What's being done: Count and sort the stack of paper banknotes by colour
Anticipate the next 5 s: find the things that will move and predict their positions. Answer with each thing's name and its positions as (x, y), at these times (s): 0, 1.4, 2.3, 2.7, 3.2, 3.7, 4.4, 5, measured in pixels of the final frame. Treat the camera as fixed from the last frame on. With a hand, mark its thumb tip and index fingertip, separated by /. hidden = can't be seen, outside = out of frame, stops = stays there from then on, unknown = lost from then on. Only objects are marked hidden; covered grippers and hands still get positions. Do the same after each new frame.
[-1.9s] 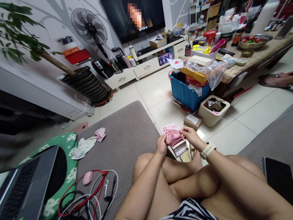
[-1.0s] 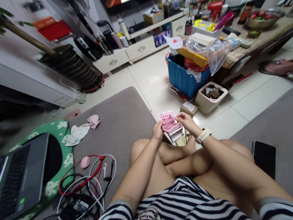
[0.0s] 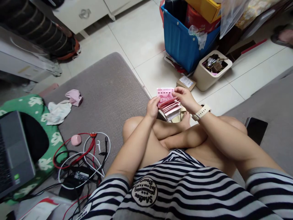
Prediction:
stack of paper banknotes: (168, 103) (166, 108) (168, 104) (168, 99) (163, 98) (165, 97) (163, 99) (160, 98)
left hand: (160, 96)/(161, 100) (155, 94)/(162, 98) (171, 113)/(170, 97) (165, 102)/(166, 97) (159, 97)/(164, 100) (166, 101)/(168, 100) (161, 96)/(164, 99) (158, 94)/(161, 96)
right hand: (170, 93)/(174, 94) (168, 103)/(170, 97) (171, 99)/(168, 96) (172, 91)/(167, 93) (167, 94)/(167, 98) (164, 99)/(166, 98) (164, 105)/(162, 105) (166, 102)/(167, 100)

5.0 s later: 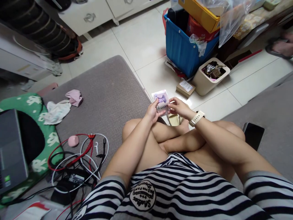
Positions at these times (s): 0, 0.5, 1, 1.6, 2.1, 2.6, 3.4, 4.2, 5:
stack of paper banknotes: (161, 101) (163, 100) (162, 102) (164, 99) (165, 109) (165, 113) (167, 119) (166, 115) (155, 106)
left hand: (158, 97)/(162, 99) (160, 97)/(166, 100) (159, 99)/(163, 101) (164, 101)/(166, 101) (168, 109)/(168, 109) (167, 109)/(166, 111) (166, 117)/(168, 116) (165, 107)/(168, 106) (154, 103)/(155, 92)
right hand: (167, 105)/(168, 103) (166, 102)/(167, 104) (164, 104)/(165, 107) (167, 102)/(167, 104) (168, 110)/(167, 110) (165, 112)/(165, 109) (164, 119)/(165, 115) (165, 114)/(164, 113) (161, 112)/(161, 113)

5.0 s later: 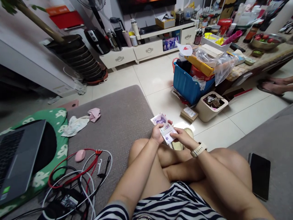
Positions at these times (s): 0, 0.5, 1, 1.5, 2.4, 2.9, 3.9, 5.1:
left hand: (164, 125)/(165, 116) (162, 126)/(162, 120) (161, 125)/(162, 120) (164, 127)/(165, 123) (165, 127)/(167, 124) stops
right hand: (169, 134)/(169, 134) (167, 142)/(165, 139) (166, 143)/(159, 139) (166, 146)/(162, 137) (167, 143)/(166, 136) (168, 142)/(167, 136) (168, 143)/(168, 137) (167, 145)/(168, 137)

